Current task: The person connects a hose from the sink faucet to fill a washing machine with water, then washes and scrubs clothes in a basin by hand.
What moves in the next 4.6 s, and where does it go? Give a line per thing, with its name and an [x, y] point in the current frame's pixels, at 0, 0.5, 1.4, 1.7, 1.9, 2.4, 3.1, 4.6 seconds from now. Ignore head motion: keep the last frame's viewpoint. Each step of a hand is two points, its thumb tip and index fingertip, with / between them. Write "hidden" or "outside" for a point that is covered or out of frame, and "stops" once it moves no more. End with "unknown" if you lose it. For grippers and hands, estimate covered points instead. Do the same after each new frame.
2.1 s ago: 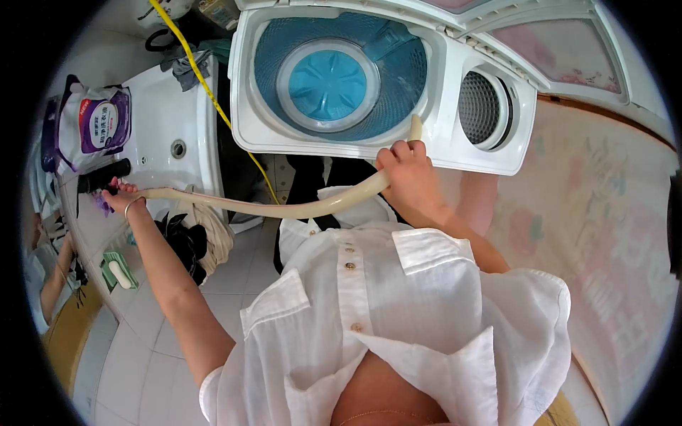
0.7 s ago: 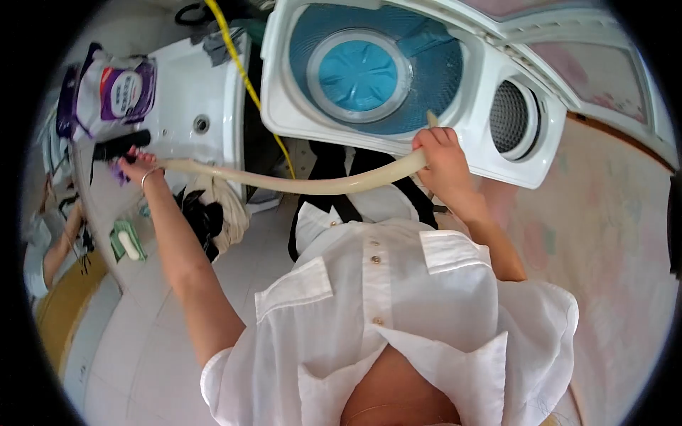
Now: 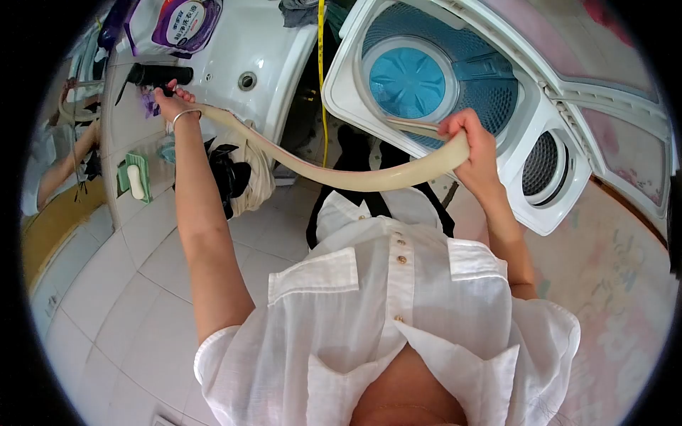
beige water hose: [320, 175] [320, 168] [334, 128] [335, 136] [314, 134] [307, 124] [292, 125] [259, 134]
large pink washer lid: [559, 37] [559, 37] [559, 37] [559, 37] [559, 37] [559, 37] outside [439, 70]
left hand: [156, 90]/[176, 83] [156, 91]/[175, 82] [157, 91]/[175, 81] [158, 89]/[176, 82] [156, 91]/[177, 83] [164, 91]/[179, 86] [154, 94]/[173, 85] [148, 99]/[176, 101]
right hand: [446, 140]/[455, 132] [432, 103]/[441, 95] [443, 55]/[448, 48] [456, 80]/[451, 69] [434, 81]/[421, 69] [134, 110]/[114, 115] unknown

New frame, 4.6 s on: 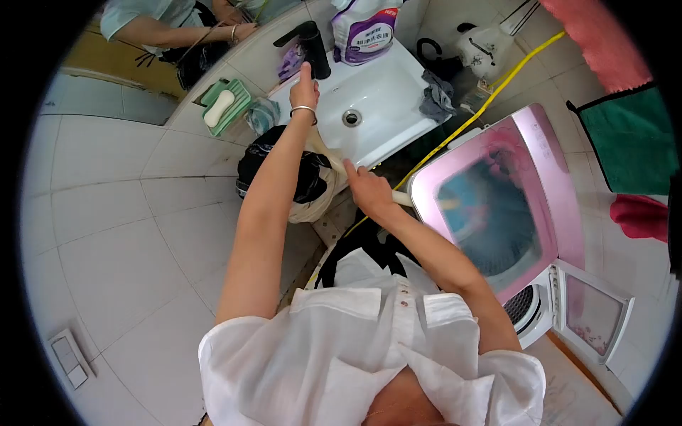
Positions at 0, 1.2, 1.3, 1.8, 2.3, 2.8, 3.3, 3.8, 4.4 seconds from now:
beige water hose: [339, 167] [343, 163] [345, 167] [364, 191] [364, 191] [364, 191] hidden hidden hidden
left hand: [303, 62]/[316, 86] [288, 57]/[314, 69] [291, 50]/[312, 57] [431, 249]/[431, 229] [344, 345]/[336, 335] [294, 372]/[289, 365] [248, 382]/[245, 377] [205, 355]/[201, 352] [193, 351]/[192, 344]
right hand: [351, 185]/[347, 165] [359, 187]/[361, 167] [369, 177]/[372, 152] [478, 245]/[481, 232] [412, 336]/[405, 329] [301, 385]/[294, 383] [230, 369]/[226, 366] [188, 329]/[181, 320] [187, 344]/[182, 345]

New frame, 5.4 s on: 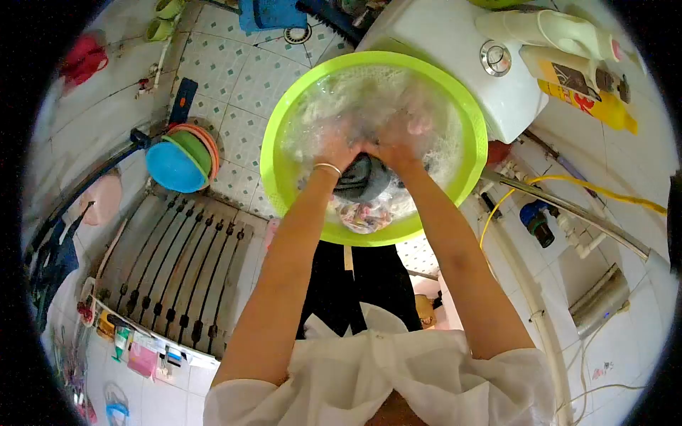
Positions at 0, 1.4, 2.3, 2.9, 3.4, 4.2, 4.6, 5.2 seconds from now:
dark gray garment: [362, 176] [356, 168] [365, 163] [386, 208] [355, 182] [417, 377] [369, 187] [345, 148]
pink garment: [418, 119] [395, 126] [397, 89] [440, 173] stops
left hand: [363, 138]/[349, 117] [374, 181]/[359, 153] [340, 119]/[335, 112] [379, 255]/[379, 252] [278, 289]/[309, 248] [386, 414]/[389, 396] [357, 196]/[332, 149] [373, 131]/[356, 110]
right hand: [364, 140]/[368, 119] [384, 196]/[383, 170] [375, 115]/[380, 96] [419, 226]/[433, 186] [402, 224]/[411, 198] outside [400, 204]/[423, 156] [376, 151]/[388, 119]

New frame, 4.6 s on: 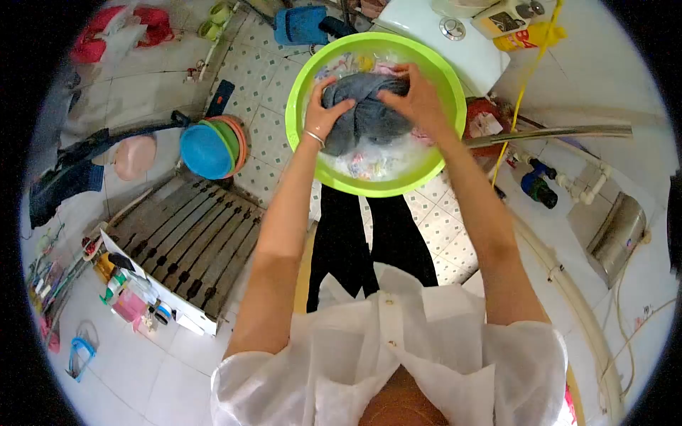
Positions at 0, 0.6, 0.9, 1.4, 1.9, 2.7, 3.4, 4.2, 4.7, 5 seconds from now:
dark gray garment: [365, 109] [354, 112] [336, 122] [368, 104] [367, 117] [370, 120] [352, 122] [390, 149] [388, 114] [375, 113]
left hand: [354, 105]/[338, 78] [374, 98]/[362, 86] [360, 88]/[352, 85] [346, 86]/[341, 81] [359, 131]/[345, 107] [345, 111]/[339, 107] [314, 123]/[341, 115] [362, 132]/[376, 128] [322, 113]/[333, 103] [328, 106]/[359, 97]
right hand: [383, 97]/[395, 68] [377, 113]/[385, 88] [379, 77]/[380, 67] [395, 116]/[392, 84] [382, 136]/[368, 107] [367, 89]/[371, 80] [366, 158]/[354, 140] [430, 196]/[448, 158] [434, 103]/[429, 73] [395, 139]/[405, 97]

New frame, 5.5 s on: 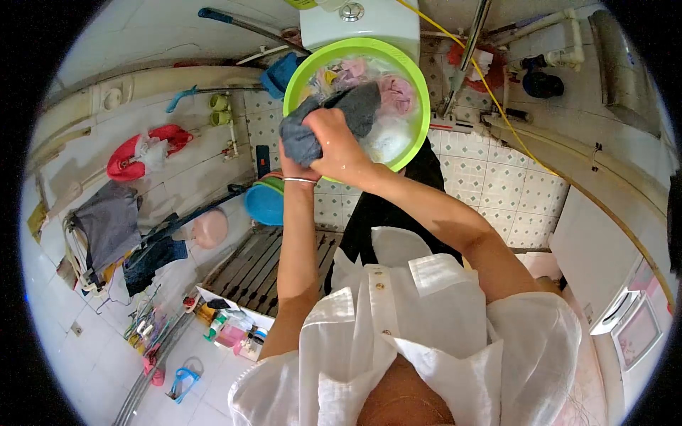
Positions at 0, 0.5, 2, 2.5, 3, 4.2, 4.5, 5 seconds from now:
dark gray garment: [330, 119] [340, 140] [326, 134] [332, 129] [304, 141] [305, 146] [316, 145] [339, 121]
left hand: [286, 129]/[309, 118] [337, 129]/[334, 122] [305, 130]/[312, 121] [334, 138]/[308, 115] [251, 152]/[249, 120] [293, 137]/[315, 117] [286, 129]/[303, 106] [292, 120]/[312, 103]
right hand: [316, 152]/[310, 125] [352, 177]/[335, 176] [332, 147]/[339, 140] [348, 170]/[347, 168] [373, 172]/[367, 117] [273, 205]/[256, 190] [343, 145]/[332, 135] [385, 96]/[372, 99]

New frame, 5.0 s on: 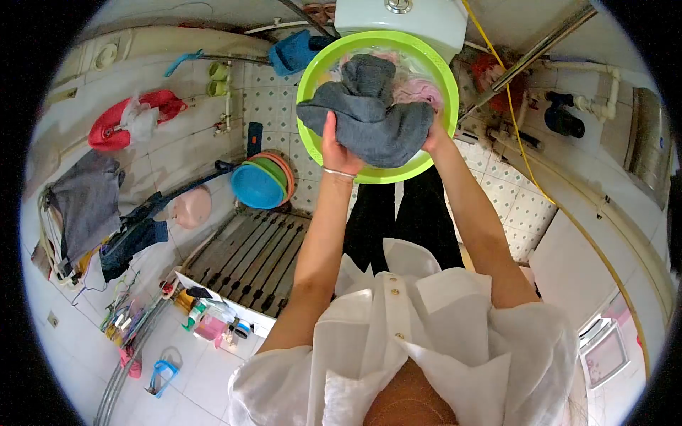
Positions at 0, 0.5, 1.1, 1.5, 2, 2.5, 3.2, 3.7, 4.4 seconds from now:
dark gray garment: [370, 119] [375, 125] [353, 112] [393, 93] [365, 149] [363, 158] [365, 134] [377, 110] [339, 160]
left hand: [324, 112]/[349, 96] [321, 99]/[344, 91] [339, 120]/[362, 108] [370, 126]/[387, 116] [365, 132]/[379, 123] [354, 142]/[377, 145] [382, 155]/[354, 128] [385, 154]/[357, 112] [300, 162]/[304, 145]
right hand: [418, 101]/[402, 100] [415, 160]/[421, 109] [367, 118]/[326, 138] [394, 80]/[364, 64] [415, 136]/[381, 155] [400, 89]/[384, 91] [373, 99]/[367, 83] [393, 87]/[374, 89] [390, 102]/[381, 89]

